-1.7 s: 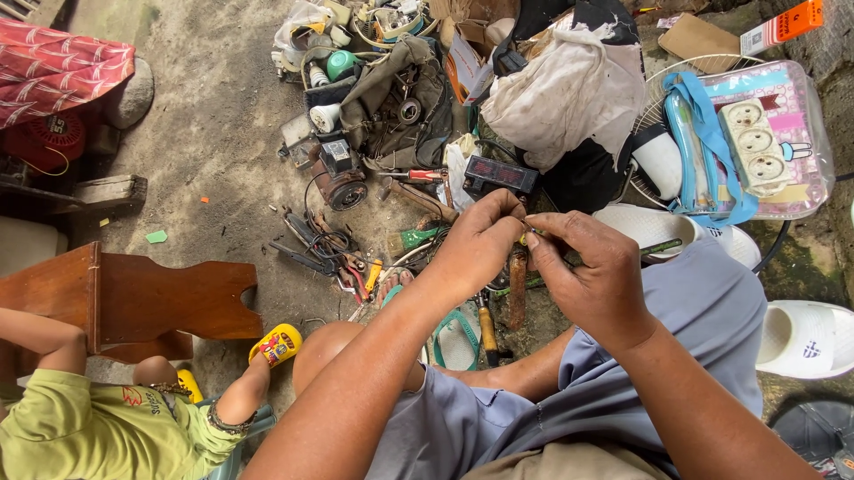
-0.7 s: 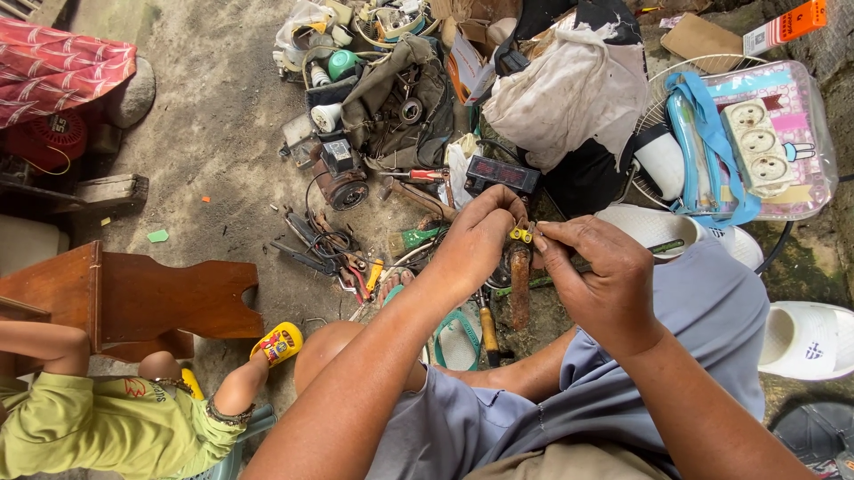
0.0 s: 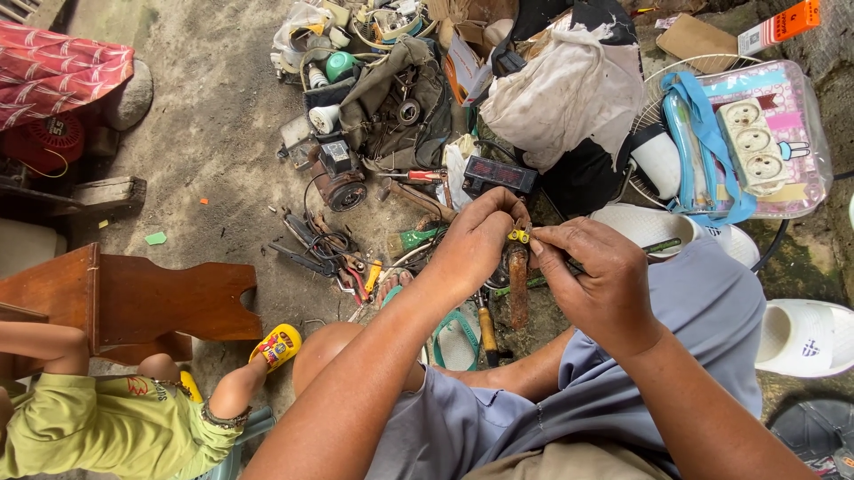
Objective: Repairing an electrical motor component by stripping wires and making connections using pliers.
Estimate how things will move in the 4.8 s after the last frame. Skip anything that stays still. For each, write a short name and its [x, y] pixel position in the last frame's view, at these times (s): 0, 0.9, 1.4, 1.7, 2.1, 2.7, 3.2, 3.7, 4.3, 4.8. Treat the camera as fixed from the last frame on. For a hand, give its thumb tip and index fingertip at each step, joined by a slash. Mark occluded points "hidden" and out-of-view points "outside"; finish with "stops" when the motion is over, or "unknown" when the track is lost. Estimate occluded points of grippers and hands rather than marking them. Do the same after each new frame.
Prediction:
small round electrical component with yellow terminals and rusty bracket: [518, 248] [519, 249] [521, 251] [519, 250] [510, 250] [442, 241] [418, 242] [429, 243] stops
left hand: [505, 226]/[530, 223] [509, 227]/[532, 228] [509, 230]/[532, 228] [509, 227]/[533, 226] [505, 218]/[515, 222] [423, 212]/[440, 217] [404, 219]/[418, 223] [416, 222]/[435, 224] [417, 226]/[436, 222] [422, 227]/[440, 221]
right hand: [539, 240]/[533, 236] [543, 240]/[536, 239] [547, 236]/[538, 235] [544, 239]/[538, 234] [528, 230]/[526, 216] [456, 223]/[455, 217] [427, 226]/[422, 219] [439, 220]/[439, 222] [442, 226]/[438, 225] [446, 232]/[443, 230]

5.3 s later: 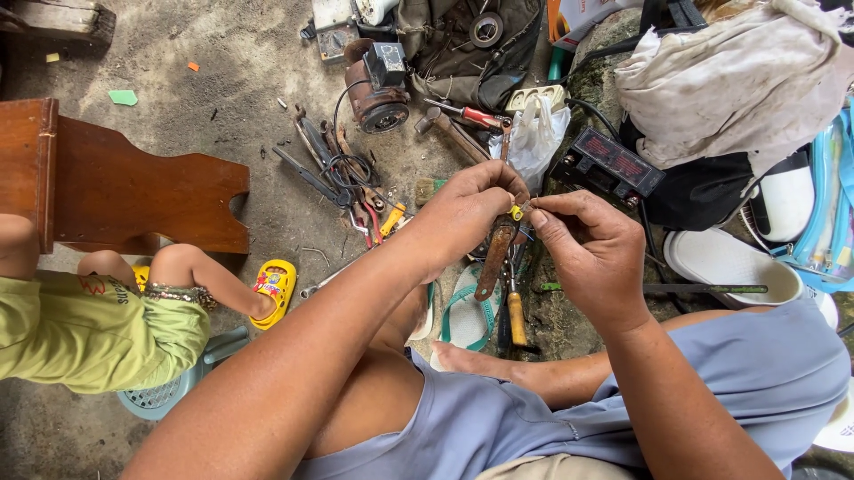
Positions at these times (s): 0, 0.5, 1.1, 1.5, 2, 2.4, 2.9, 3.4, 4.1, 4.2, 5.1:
small round electrical component with yellow terminals and rusty bracket: [510, 224] [501, 223] [492, 225] [491, 228] [486, 230] [480, 231] [486, 225] [522, 189] [500, 170] stops
thin blue wire: hidden hidden [521, 250] [525, 245] [525, 241] [519, 246] [516, 246] [532, 234] [503, 225] [502, 226] [507, 212]
left hand: [510, 203]/[529, 201] [512, 210]/[531, 198] [517, 217]/[523, 209] [518, 226]/[525, 223] [508, 225]/[514, 224] [503, 224]/[507, 224] [507, 215]/[511, 216] [553, 184]/[549, 185] [529, 164]/[525, 167] [527, 164]/[523, 168] [530, 165]/[523, 179]
right hand: [539, 212]/[535, 208] [535, 214]/[533, 214] [529, 224]/[535, 213] [546, 219]/[539, 229] [547, 221]/[541, 210] [528, 227]/[523, 221] [529, 224]/[523, 222] [585, 178]/[586, 190] [549, 169]/[551, 169] [550, 164]/[554, 167] [544, 162]/[551, 161]

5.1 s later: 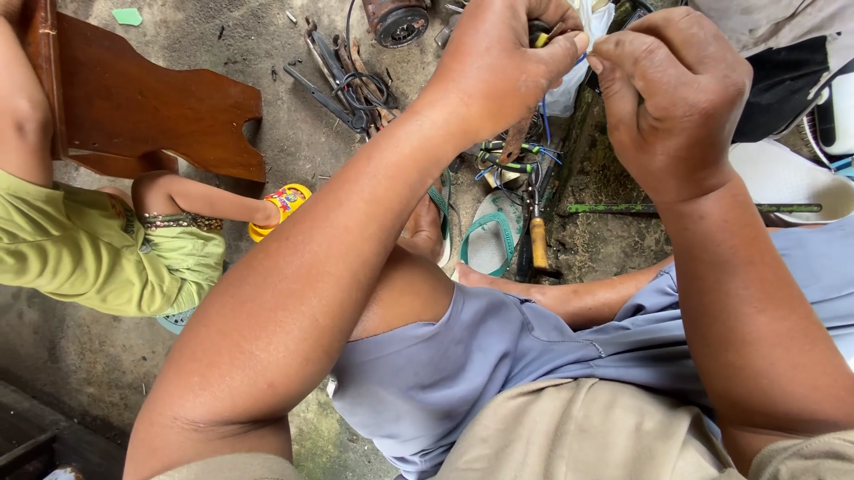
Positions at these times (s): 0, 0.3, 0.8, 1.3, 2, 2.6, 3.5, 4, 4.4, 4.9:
small round electrical component with yellow terminals and rusty bracket: [536, 56] [536, 56] [574, 55] [595, 82] [600, 86] [602, 86] [601, 91] [594, 100] [586, 112] [584, 115]
thin blue wire: [544, 113] [551, 106] [583, 103] [602, 130] hidden hidden hidden hidden hidden [598, 157]
left hand: [578, 47]/[568, 67] [576, 49]/[568, 60] [620, 48]/[611, 61] [643, 55]/[634, 63] [622, 47]/[640, 36] [616, 73]/[639, 52] [617, 76]/[634, 58] [607, 103]/[641, 24] [603, 120]/[650, 27] [596, 122]/[640, 40]
right hand: [593, 50]/[602, 46] [596, 59]/[601, 58] [665, 45]/[642, 81] [625, 81]/[653, 66] [644, 81]/[665, 77] [647, 79]/[651, 74] [647, 89]/[647, 82] [612, 100]/[629, 78] [610, 117]/[619, 87] [621, 104]/[620, 94]

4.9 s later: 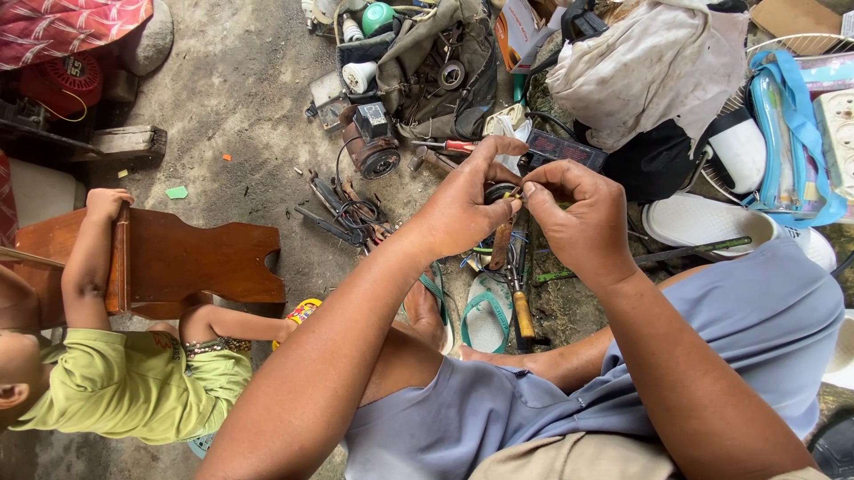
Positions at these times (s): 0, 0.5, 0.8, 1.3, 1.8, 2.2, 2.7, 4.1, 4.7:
small round electrical component with yellow terminals and rusty bracket: [503, 203] [496, 214] [491, 221] [487, 225] [487, 238] [487, 236] [489, 238] stops
thin blue wire: [524, 229] [526, 241] [528, 246] [524, 251] [517, 260] [520, 257] [525, 260] [524, 262] hidden
left hand: [512, 206]/[522, 148] [508, 215]/[520, 181] [511, 216]/[510, 207] [512, 229]/[510, 226] [511, 237]/[507, 237] [513, 232]/[509, 229] [516, 240]/[513, 233] [513, 237]/[516, 230] [520, 236]/[523, 229]
right hand: [529, 189]/[526, 183] [524, 199]/[523, 195] [523, 203]/[520, 201] [527, 214]/[517, 208] [529, 219]/[530, 230] [540, 226]/[537, 221] [532, 226]/[528, 224] [535, 230]/[526, 219] [539, 227]/[533, 240]

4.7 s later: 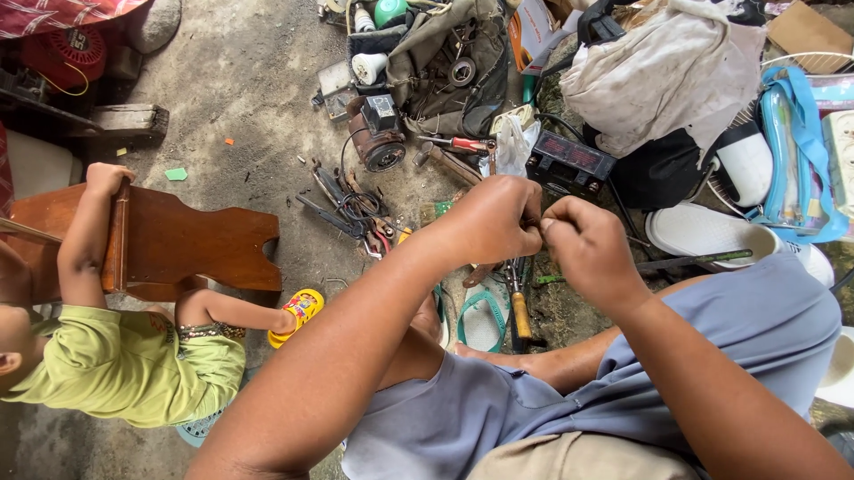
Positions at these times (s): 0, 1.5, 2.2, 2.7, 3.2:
small round electrical component with yellow terminals and rusty bracket: [502, 240] [511, 234] [516, 229] stops
thin blue wire: hidden [536, 256] [565, 266] [557, 257] [546, 231]
left hand: [532, 235]/[534, 228] [526, 232]/[529, 226] [534, 227]/[530, 224] [531, 226]/[533, 220] [530, 223]/[539, 210]
right hand: [551, 227]/[543, 240] [545, 225]/[541, 216] [553, 219]/[546, 216] [555, 211]/[542, 221] [547, 233]/[550, 218]

